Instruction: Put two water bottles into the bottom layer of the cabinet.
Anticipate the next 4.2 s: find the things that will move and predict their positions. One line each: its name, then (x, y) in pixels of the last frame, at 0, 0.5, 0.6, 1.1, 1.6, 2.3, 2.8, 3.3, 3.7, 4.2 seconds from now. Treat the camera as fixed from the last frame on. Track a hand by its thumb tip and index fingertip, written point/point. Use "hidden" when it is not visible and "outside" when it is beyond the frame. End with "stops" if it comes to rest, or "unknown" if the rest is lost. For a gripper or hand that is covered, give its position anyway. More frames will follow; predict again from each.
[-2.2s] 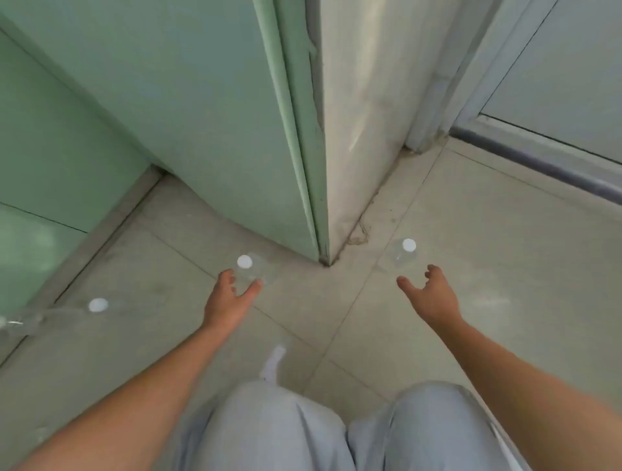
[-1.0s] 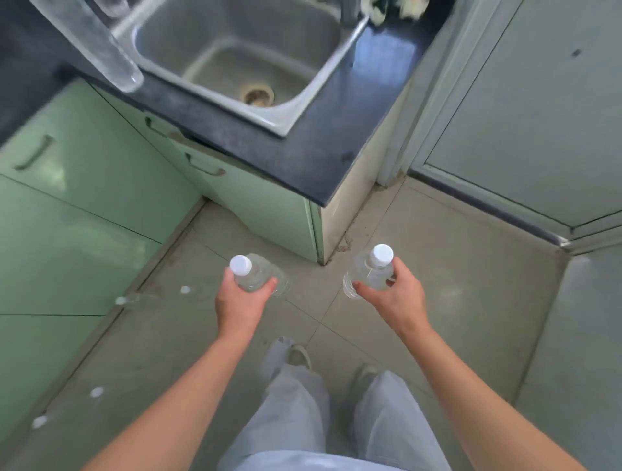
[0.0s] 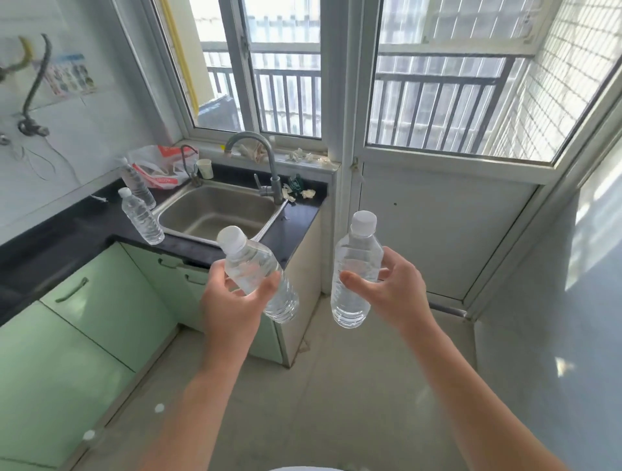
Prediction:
clear water bottle with white cap: (258, 276) outside outside hidden hidden hidden hidden hidden hidden hidden
clear water bottle with white cap: (356, 271) (127, 396) (59, 430) outside hidden hidden hidden hidden hidden hidden
left hand: (277, 276)/(254, 266) outside outside unknown
right hand: (343, 277)/(355, 265) (94, 427)/(123, 393) (20, 470)/(53, 432) outside unknown

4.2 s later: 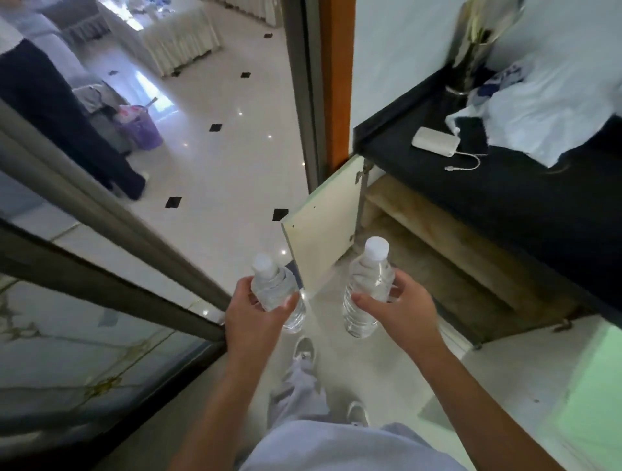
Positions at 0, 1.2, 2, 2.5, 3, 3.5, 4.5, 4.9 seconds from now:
clear water bottle with white cap: (278, 293) (394, 256) (405, 278) (411, 281) (411, 279) (408, 277) (417, 274) (419, 271)
clear water bottle with white cap: (367, 287) (417, 287) (423, 295) (429, 295) (425, 291) (421, 289) (428, 283) (431, 279)
left hand: (300, 296)/(273, 280) (394, 276)/(390, 263) (410, 285)/(407, 275) (417, 286)/(415, 280) (420, 278)/(415, 275) (415, 276)/(407, 271) (411, 284)/(410, 280) (415, 281)/(414, 278)
right hand: (353, 295)/(369, 280) (409, 289)/(420, 294) (419, 290)/(427, 294) (426, 288)/(431, 292) (429, 280)/(430, 290) (423, 278)/(432, 285) (417, 290)/(425, 292) (419, 288)/(427, 289)

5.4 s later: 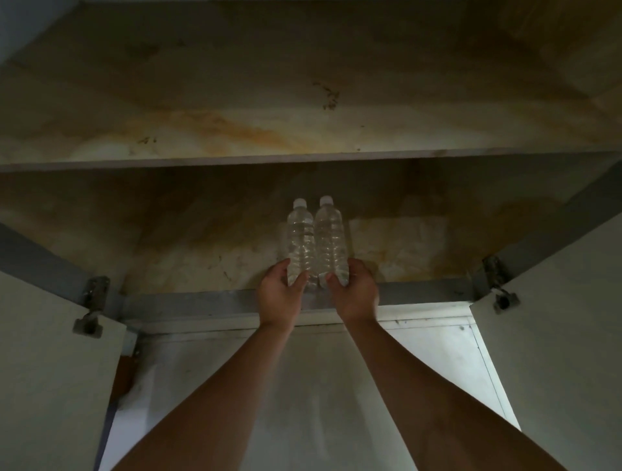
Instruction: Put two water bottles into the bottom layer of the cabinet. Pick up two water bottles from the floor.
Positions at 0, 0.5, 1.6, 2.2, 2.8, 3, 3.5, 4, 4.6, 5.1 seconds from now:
clear water bottle with white cap: (301, 244) (303, 244) (322, 223) (322, 223) (322, 223) (322, 223) hidden hidden hidden hidden
clear water bottle with white cap: (330, 242) (331, 241) (352, 225) (352, 225) (352, 225) (352, 225) hidden hidden hidden hidden

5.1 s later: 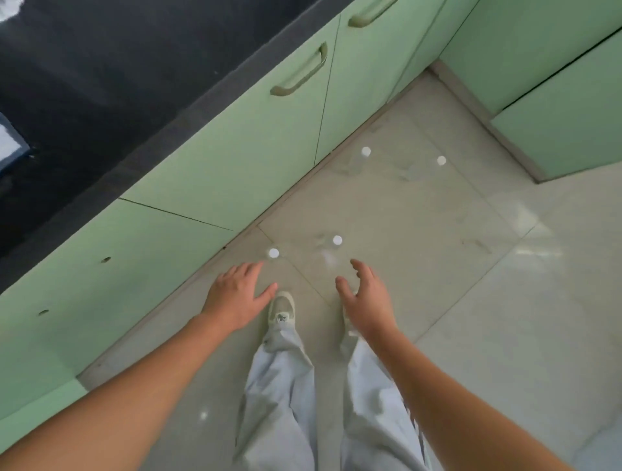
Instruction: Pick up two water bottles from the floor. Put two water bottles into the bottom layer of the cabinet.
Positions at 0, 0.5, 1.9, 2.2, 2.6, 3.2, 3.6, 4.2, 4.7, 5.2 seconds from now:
clear water bottle with white cap: (270, 256) (270, 256) (271, 255) (221, 254) hidden hidden hidden hidden hidden hidden
clear water bottle with white cap: (328, 243) (328, 243) (329, 250) (337, 254) hidden hidden hidden hidden hidden outside
left hand: (275, 285)/(256, 268) (289, 281)/(266, 270) (283, 258)/(261, 263) (249, 261)/(200, 253) unknown
right hand: (340, 279)/(353, 263) (344, 258)/(353, 247) (323, 263)/(334, 247) (326, 291)/(346, 238) unknown

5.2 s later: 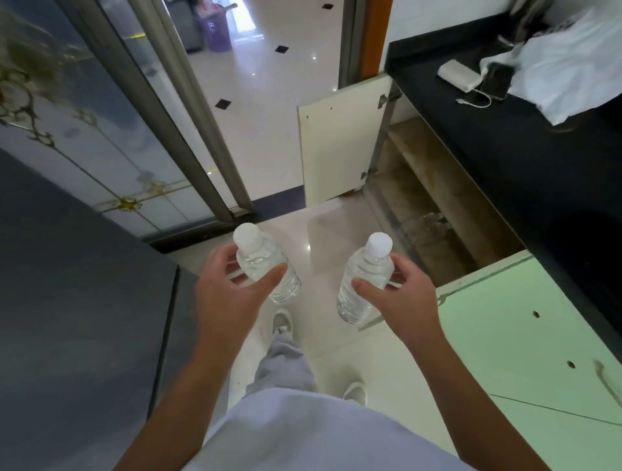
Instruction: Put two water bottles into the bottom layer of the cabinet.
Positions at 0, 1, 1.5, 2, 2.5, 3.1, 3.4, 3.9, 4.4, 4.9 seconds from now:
clear water bottle with white cap: (266, 264) (315, 87) (352, 67) (378, 98) (375, 117) (369, 145) (360, 164) (362, 197) (375, 200) (410, 210)
clear water bottle with white cap: (364, 278) (384, 114) (407, 93) (397, 140) (396, 161) (386, 185) (377, 203) (377, 224) (393, 219) (412, 226)
left hand: (283, 268)/(251, 244) (324, 91)/(308, 79) (359, 73)/(351, 57) (379, 105)/(381, 91) (377, 123)/(380, 110) (370, 150)/(375, 139) (361, 168)/(363, 157) (363, 204)/(363, 195) (376, 206)/(377, 196) (410, 215)/(414, 207)
right hand: (353, 283)/(371, 261) (375, 111)/(392, 110) (399, 91)/(422, 91) (390, 131)/(407, 147) (388, 156)/(406, 165) (380, 181)/(396, 187) (375, 200)/(384, 206) (374, 220)/(380, 226) (387, 216)/(399, 220) (412, 223)/(418, 223)

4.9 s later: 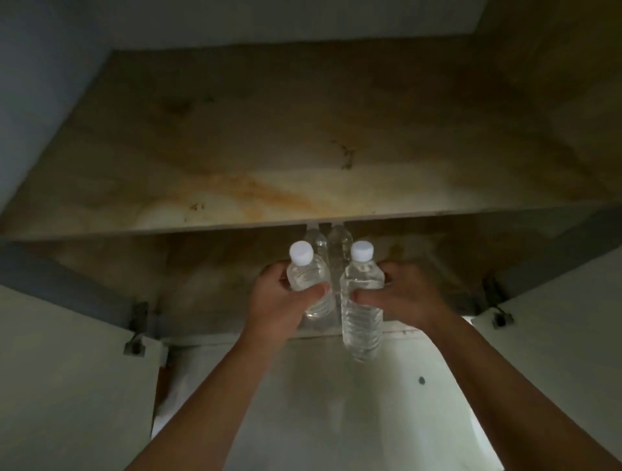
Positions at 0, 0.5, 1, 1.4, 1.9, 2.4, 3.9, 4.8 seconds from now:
clear water bottle with white cap: (311, 286) (311, 303) (290, 303) (291, 300) (291, 300) (291, 282) (291, 271) (291, 274)
clear water bottle with white cap: (362, 302) (370, 306) (373, 309) (376, 299) (382, 298) (372, 275) (369, 264) (370, 272)
left hand: (326, 292)/(308, 272) (315, 294)/(308, 283) (292, 279)/(281, 284) (291, 273)/(283, 284) (290, 304)/(282, 312) (289, 299)/(284, 301) (313, 287)/(283, 282) (315, 303)/(282, 287)
right hand: (352, 297)/(360, 283) (364, 295)/(370, 288) (363, 282)/(378, 289) (364, 292)/(370, 283) (368, 309)/(387, 293) (366, 297)/(374, 284) (353, 286)/(382, 266) (350, 303)/(383, 277)

